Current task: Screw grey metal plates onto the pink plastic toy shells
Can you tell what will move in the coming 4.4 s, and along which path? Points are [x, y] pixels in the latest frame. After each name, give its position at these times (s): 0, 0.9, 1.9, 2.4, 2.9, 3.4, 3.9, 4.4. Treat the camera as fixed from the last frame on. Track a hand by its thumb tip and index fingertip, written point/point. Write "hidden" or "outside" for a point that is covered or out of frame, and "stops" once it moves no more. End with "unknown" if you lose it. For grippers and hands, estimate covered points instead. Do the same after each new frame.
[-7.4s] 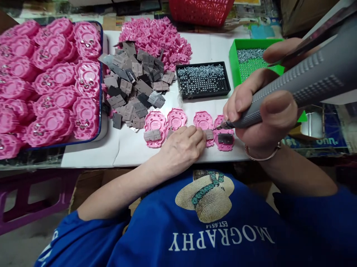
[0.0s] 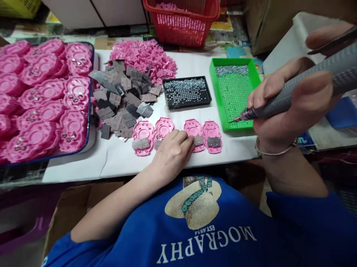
grey electric screwdriver: [307, 83] [323, 69] [270, 96] [232, 116] [315, 79] [314, 73] [309, 76] [241, 113]
left hand: [195, 144]/[192, 145] [197, 143]/[196, 140] [194, 154]/[192, 149] [194, 157]/[195, 149] [197, 153]/[197, 149] [194, 151]/[197, 148] stops
right hand: [312, 70]/[314, 43] [278, 79]/[290, 62] unknown

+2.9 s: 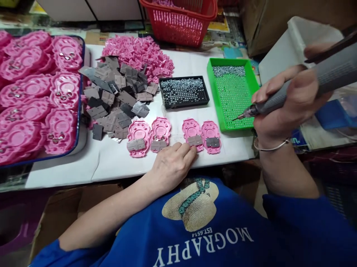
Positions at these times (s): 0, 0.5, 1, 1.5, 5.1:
grey electric screwdriver: [312, 82] [310, 76] [306, 79] [243, 116] [293, 89]
right hand: [308, 68]/[312, 50] [276, 82]/[281, 66] [285, 73]/[295, 57] [240, 124]/[235, 91] [323, 73]/[289, 43]

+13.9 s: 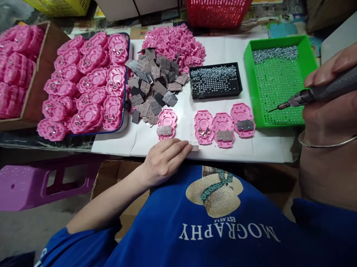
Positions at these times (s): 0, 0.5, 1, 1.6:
grey metal plate: [193, 148] [209, 131] [214, 129] [220, 127]
left hand: [186, 153]/[194, 147] [199, 138]/[208, 131] [202, 137]/[208, 132] [205, 136]/[211, 130]

